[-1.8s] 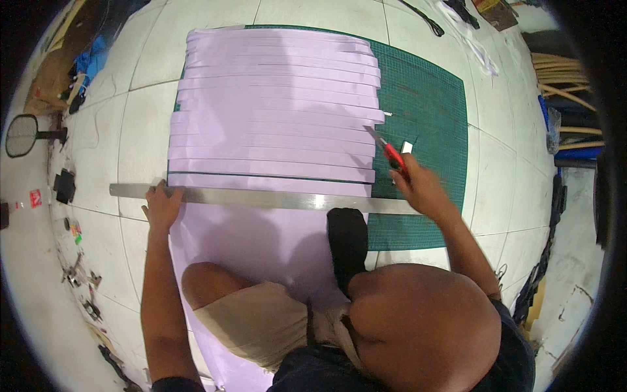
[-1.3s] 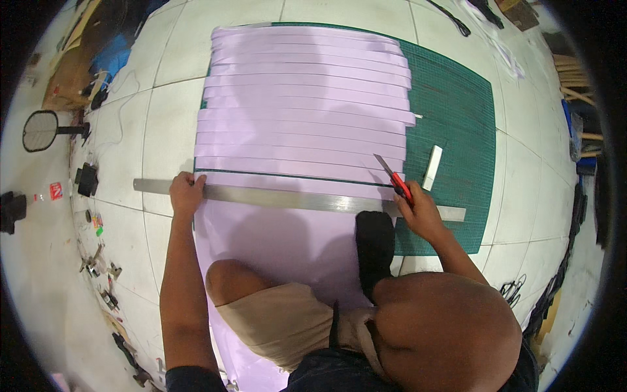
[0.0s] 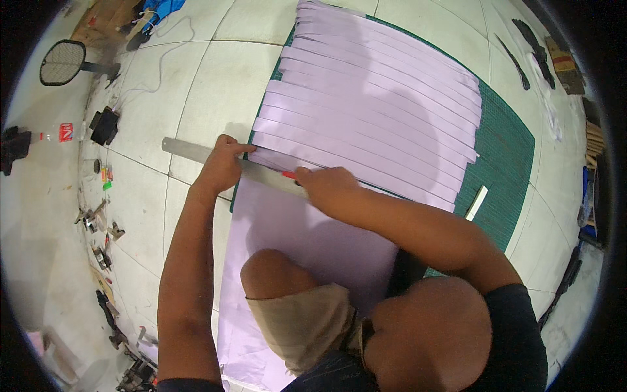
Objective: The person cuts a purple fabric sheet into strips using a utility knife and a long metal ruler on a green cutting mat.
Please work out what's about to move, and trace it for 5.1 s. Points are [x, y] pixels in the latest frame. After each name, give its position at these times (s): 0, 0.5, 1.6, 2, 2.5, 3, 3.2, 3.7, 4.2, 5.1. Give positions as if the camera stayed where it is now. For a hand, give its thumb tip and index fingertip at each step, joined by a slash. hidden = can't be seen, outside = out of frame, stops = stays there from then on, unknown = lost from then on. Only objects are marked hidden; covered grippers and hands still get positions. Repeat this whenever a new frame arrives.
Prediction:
red utility knife: [290, 175] [429, 225] [427, 202] [303, 185] [272, 169] [337, 190] [382, 205] [456, 206] [444, 200] [441, 201]
purple fabric strip: [282, 163] [282, 163] [282, 163] [282, 163] [282, 163] [282, 163] [282, 163] [373, 191] [370, 191] [368, 187]
left hand: [236, 161]/[254, 148] [241, 158]/[248, 148] [244, 150]/[238, 151] [252, 149]/[244, 152] [255, 149]/[246, 152] [249, 146]/[244, 150] [246, 146]/[240, 145] [240, 146]/[233, 143] [237, 145]/[231, 143] [236, 139]/[231, 137]
right hand: [312, 189]/[307, 180] [448, 241]/[445, 230] [427, 223]/[433, 214] [324, 200]/[325, 189] [293, 182]/[292, 174] [359, 203]/[353, 192] [398, 214]/[400, 202] [436, 220]/[453, 219] [428, 217]/[443, 213] [430, 216]/[440, 211]

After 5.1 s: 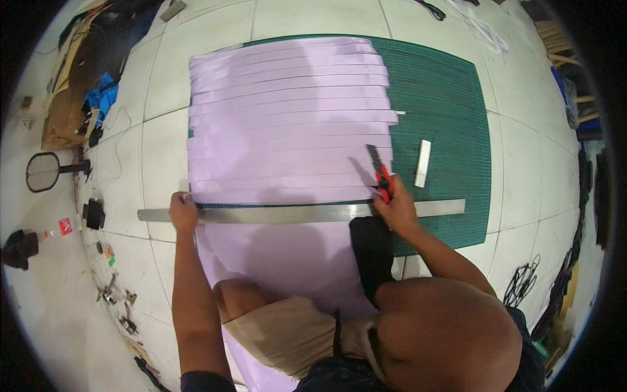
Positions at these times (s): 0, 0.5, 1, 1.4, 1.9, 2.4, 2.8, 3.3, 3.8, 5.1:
red utility knife: [382, 176] [390, 181] [416, 190] [419, 198] [418, 201] [420, 199] [420, 201] [413, 202] [410, 196] [429, 139]
long metal ruler: [296, 214] [296, 214] [300, 213] [301, 207] [297, 213] [305, 204] [302, 204] [305, 205] [306, 193] [299, 219]
left hand: [187, 195]/[184, 194] [193, 197]/[190, 196] [186, 209]/[171, 210] [193, 209]/[173, 218] [195, 217]/[173, 224] [202, 209]/[187, 213] [195, 209]/[175, 222] [207, 220]/[183, 223] [233, 221]/[203, 217] [230, 233]/[196, 220]
right hand: [375, 197]/[386, 187] [381, 199]/[393, 189] [396, 211]/[414, 192] [410, 220]/[422, 198] [410, 229]/[420, 204] [409, 226]/[424, 208] [410, 224]/[425, 205] [405, 227]/[417, 207] [406, 223]/[418, 206] [420, 154]/[430, 138]

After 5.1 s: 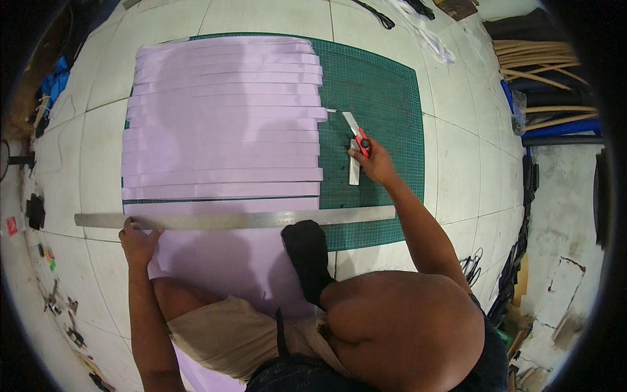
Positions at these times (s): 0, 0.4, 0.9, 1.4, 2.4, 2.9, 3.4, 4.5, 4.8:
red utility knife: [360, 138] [355, 149] [322, 156] [322, 158] [323, 160] [329, 158] [190, 132] [137, 156] [138, 156]
long metal ruler: [230, 220] [229, 222] [228, 221] [228, 222] [230, 223] [228, 227] [223, 215] stops
small white rectangular gauge: [354, 163] [329, 179] [311, 186] [311, 186] [311, 187] [308, 187] [172, 180] [131, 194] [132, 195]
right hand: [349, 152]/[361, 137] [336, 165]/[340, 155] [312, 173]/[317, 156] [312, 175]/[316, 157] [314, 176]/[317, 160] [319, 174]/[323, 162] [185, 158]/[193, 146] [135, 175]/[143, 161] [135, 175]/[144, 160]

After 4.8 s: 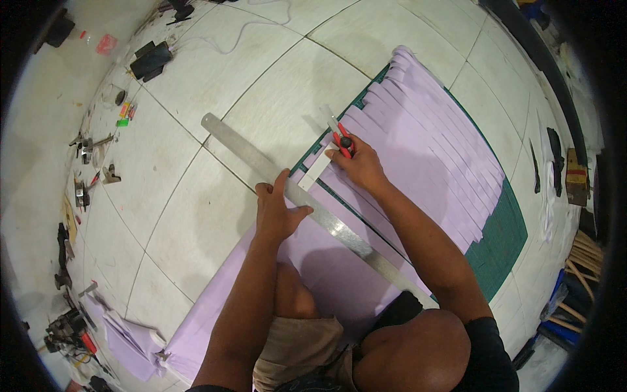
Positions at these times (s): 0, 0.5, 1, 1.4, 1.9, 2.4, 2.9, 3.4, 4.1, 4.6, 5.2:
red utility knife: [342, 137] [338, 138] [342, 138] [383, 151] [475, 267] [457, 263] [451, 262] [452, 265] hidden hidden [317, 201]
small white rectangular gauge: [317, 168] [316, 168] [320, 167] [344, 179] [448, 280] [440, 279] [436, 276] [437, 278] [470, 283] stops
left hand: [310, 212]/[285, 171] [307, 212]/[284, 171] [310, 210]/[271, 167] [307, 211]/[266, 170] [297, 207]/[264, 163] [290, 202]/[256, 156] [287, 200]/[256, 154] [288, 201]/[257, 156] [289, 202]/[257, 156] [293, 205]/[257, 159] [301, 212]/[265, 163]
right hand: [329, 151]/[339, 143] [328, 153]/[338, 145] [330, 152]/[339, 143] [361, 165]/[365, 160] [460, 270]/[461, 265] [445, 267]/[449, 259] stops

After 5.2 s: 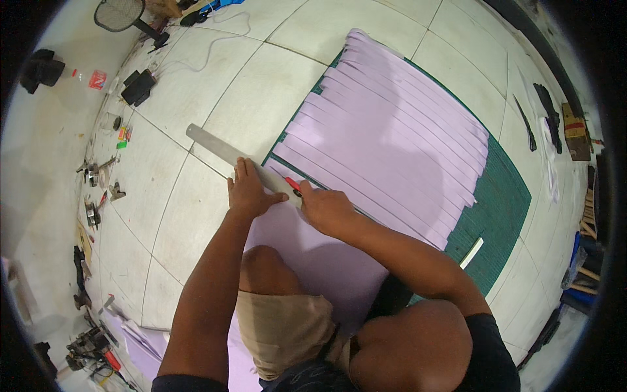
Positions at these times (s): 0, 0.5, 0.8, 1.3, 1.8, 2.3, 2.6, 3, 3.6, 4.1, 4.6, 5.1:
red utility knife: [293, 185] [280, 179] [287, 182] [385, 243] [445, 284] [409, 233] [297, 186] [280, 179] [329, 208] [437, 279] [454, 260] [289, 182]
left hand: [283, 199]/[245, 159] [285, 198]/[258, 156] [283, 199]/[267, 159] [283, 196]/[268, 155] [280, 197]/[266, 156] [284, 196]/[260, 153] [285, 199]/[255, 153] [284, 200]/[254, 154] [284, 197]/[269, 157] [275, 197]/[264, 155] [284, 196]/[262, 150] [285, 200]/[255, 154]
right hand: [307, 205]/[310, 194] [294, 196]/[296, 187] [302, 199]/[303, 190] [400, 258]/[399, 248] [453, 295]/[453, 289] [414, 251]/[419, 240] [311, 203]/[315, 195] [295, 197]/[297, 188] [346, 222]/[344, 213] [446, 294]/[446, 285] [458, 273]/[461, 264] [302, 198]/[307, 189]

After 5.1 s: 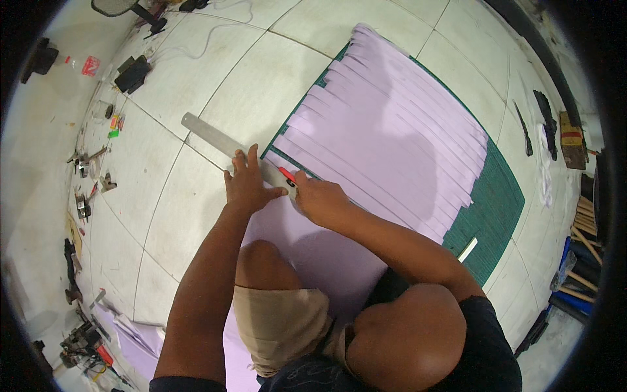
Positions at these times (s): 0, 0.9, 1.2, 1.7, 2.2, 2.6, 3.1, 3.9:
red utility knife: [287, 175] [361, 221] [425, 270] [446, 277] [301, 179] [278, 173] [326, 200] [443, 280]
left hand: [282, 194]/[252, 146] [282, 190]/[269, 148] [274, 190]/[263, 148] [275, 191]/[259, 147] [282, 193]/[249, 145] [281, 192]/[253, 144] [282, 191]/[268, 148] [275, 188]/[257, 146]
right hand: [300, 193]/[306, 183] [377, 239]/[375, 229] [435, 283]/[434, 275] [453, 284]/[456, 278] [316, 198]/[320, 190] [292, 191]/[296, 181] [341, 216]/[340, 205] [455, 289]/[454, 280]

